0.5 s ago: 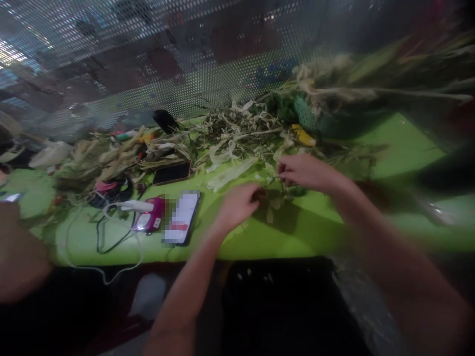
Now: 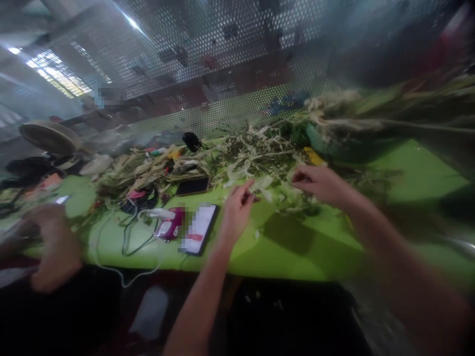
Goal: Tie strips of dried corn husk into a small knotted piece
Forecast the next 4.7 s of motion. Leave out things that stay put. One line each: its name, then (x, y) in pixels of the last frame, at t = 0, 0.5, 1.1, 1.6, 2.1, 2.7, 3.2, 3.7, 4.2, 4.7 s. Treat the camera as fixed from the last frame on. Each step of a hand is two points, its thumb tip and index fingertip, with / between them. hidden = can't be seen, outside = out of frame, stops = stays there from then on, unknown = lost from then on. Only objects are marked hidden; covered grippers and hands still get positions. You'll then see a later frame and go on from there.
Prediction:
small knotted corn husk piece: (285, 194) (279, 193) (279, 193) (278, 194) (278, 194) (273, 195) stops
left hand: (254, 196)/(256, 181) (279, 199)/(277, 193) (278, 196)/(276, 192) (277, 196)/(275, 192) (279, 196)/(278, 196) (272, 194)/(272, 195) (270, 192)/(270, 194) (271, 192)/(272, 194) (271, 193)/(271, 193) (271, 196)/(270, 193)
right hand: (293, 185)/(293, 186) (280, 188)/(281, 186) (284, 188)/(283, 190) (281, 190)/(282, 193) (283, 192)/(282, 196) (274, 193)/(275, 187) (275, 189)/(277, 188) (278, 190)/(277, 193) (275, 191)/(277, 194) (276, 189)/(276, 190)

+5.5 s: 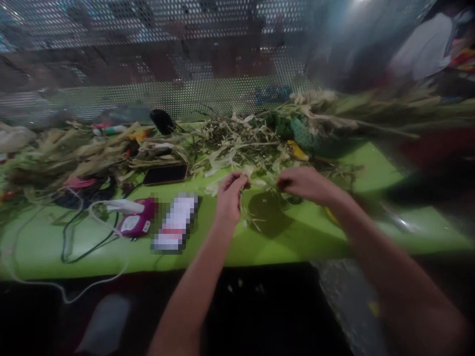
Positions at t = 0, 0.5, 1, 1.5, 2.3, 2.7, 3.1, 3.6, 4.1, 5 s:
small knotted corn husk piece: (247, 184) (244, 184) (249, 184) (249, 182) (264, 185) (262, 184) (268, 189) (257, 184) (262, 190) (271, 191)
left hand: (246, 178)/(244, 177) (242, 175)/(240, 175) (249, 177)/(248, 176) (248, 177)/(247, 175) (263, 186)/(262, 185) (262, 185)/(261, 184) (266, 191)/(266, 190) (256, 181)/(255, 181) (262, 184)/(260, 184) (270, 193)/(270, 189)
right hand: (285, 187)/(277, 190) (288, 187)/(285, 188) (299, 198)/(298, 198) (308, 190)/(308, 188) (267, 178)/(271, 177) (265, 177)/(267, 175) (264, 176)/(267, 175) (287, 174)/(291, 175) (282, 189)/(281, 187) (277, 186)/(276, 188)

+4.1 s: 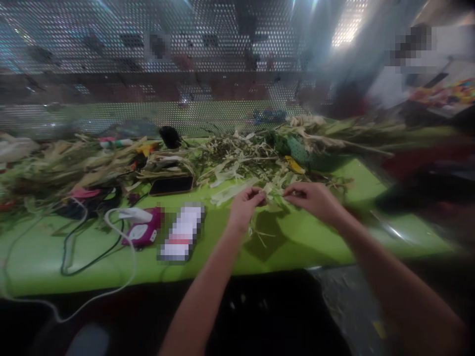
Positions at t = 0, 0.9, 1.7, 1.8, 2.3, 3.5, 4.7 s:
small knotted corn husk piece: (267, 199) (275, 200) (275, 205) (277, 205) (272, 202) (273, 204) (281, 198)
left hand: (268, 193)/(265, 193) (275, 200)/(274, 197) (278, 208)/(276, 206) (281, 210)/(278, 207) (273, 201)/(270, 199) (272, 207)/(275, 205) (277, 205)/(283, 195)
right hand: (285, 197)/(284, 196) (280, 195)/(279, 197) (281, 200)/(278, 201) (282, 198)/(282, 198) (280, 205)/(276, 205) (280, 203)/(277, 205) (281, 197)/(279, 197)

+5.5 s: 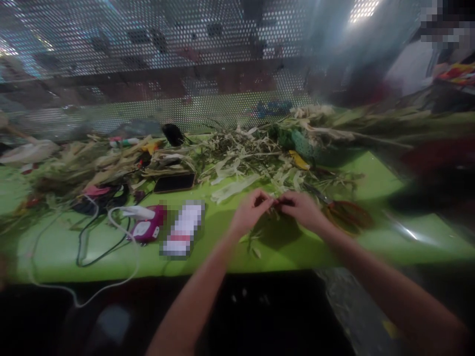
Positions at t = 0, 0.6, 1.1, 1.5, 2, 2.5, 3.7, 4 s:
left hand: (273, 200)/(270, 204) (272, 210)/(273, 208) (273, 209)/(273, 205) (273, 208)/(270, 206) (271, 211)/(269, 207) (266, 209)/(272, 204) (270, 205)/(276, 204) (269, 205)/(275, 204)

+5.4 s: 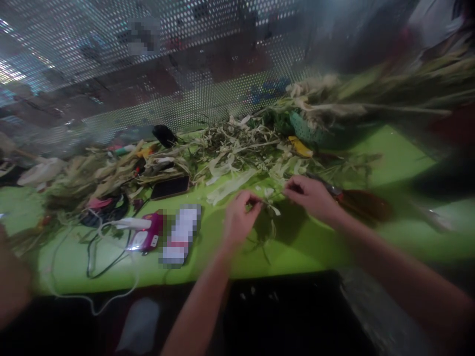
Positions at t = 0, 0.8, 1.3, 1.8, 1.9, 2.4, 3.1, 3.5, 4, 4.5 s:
left hand: (260, 203)/(260, 204) (263, 200)/(261, 201) (269, 204)/(263, 200) (269, 205)/(270, 200) (269, 204)/(268, 200) (267, 203)/(270, 200) (264, 202)/(268, 196) (264, 202)/(269, 198) stops
right hand: (283, 191)/(287, 195) (279, 191)/(284, 195) (274, 193)/(278, 195) (270, 202)/(273, 203) (271, 202)/(277, 206) (271, 204)/(270, 200) (275, 203)/(272, 204) stops

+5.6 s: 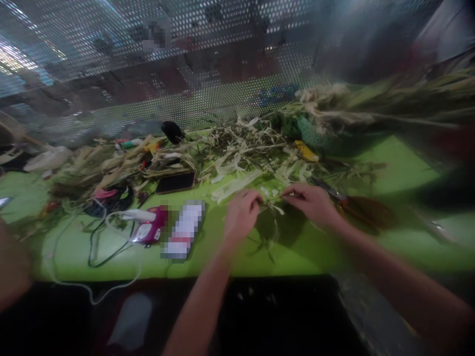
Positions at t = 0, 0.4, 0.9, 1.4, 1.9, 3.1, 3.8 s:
left hand: (254, 201)/(262, 204) (256, 203)/(261, 205) (265, 200)/(265, 200) (262, 196)/(259, 199) (267, 196)/(263, 200) (272, 203)/(266, 199) (268, 198)/(269, 198)
right hand: (284, 197)/(282, 198) (284, 197)/(283, 198) (281, 198)/(290, 205) (288, 201)/(300, 204) (282, 196)/(290, 204) (282, 196)/(284, 193) (283, 199)/(287, 195)

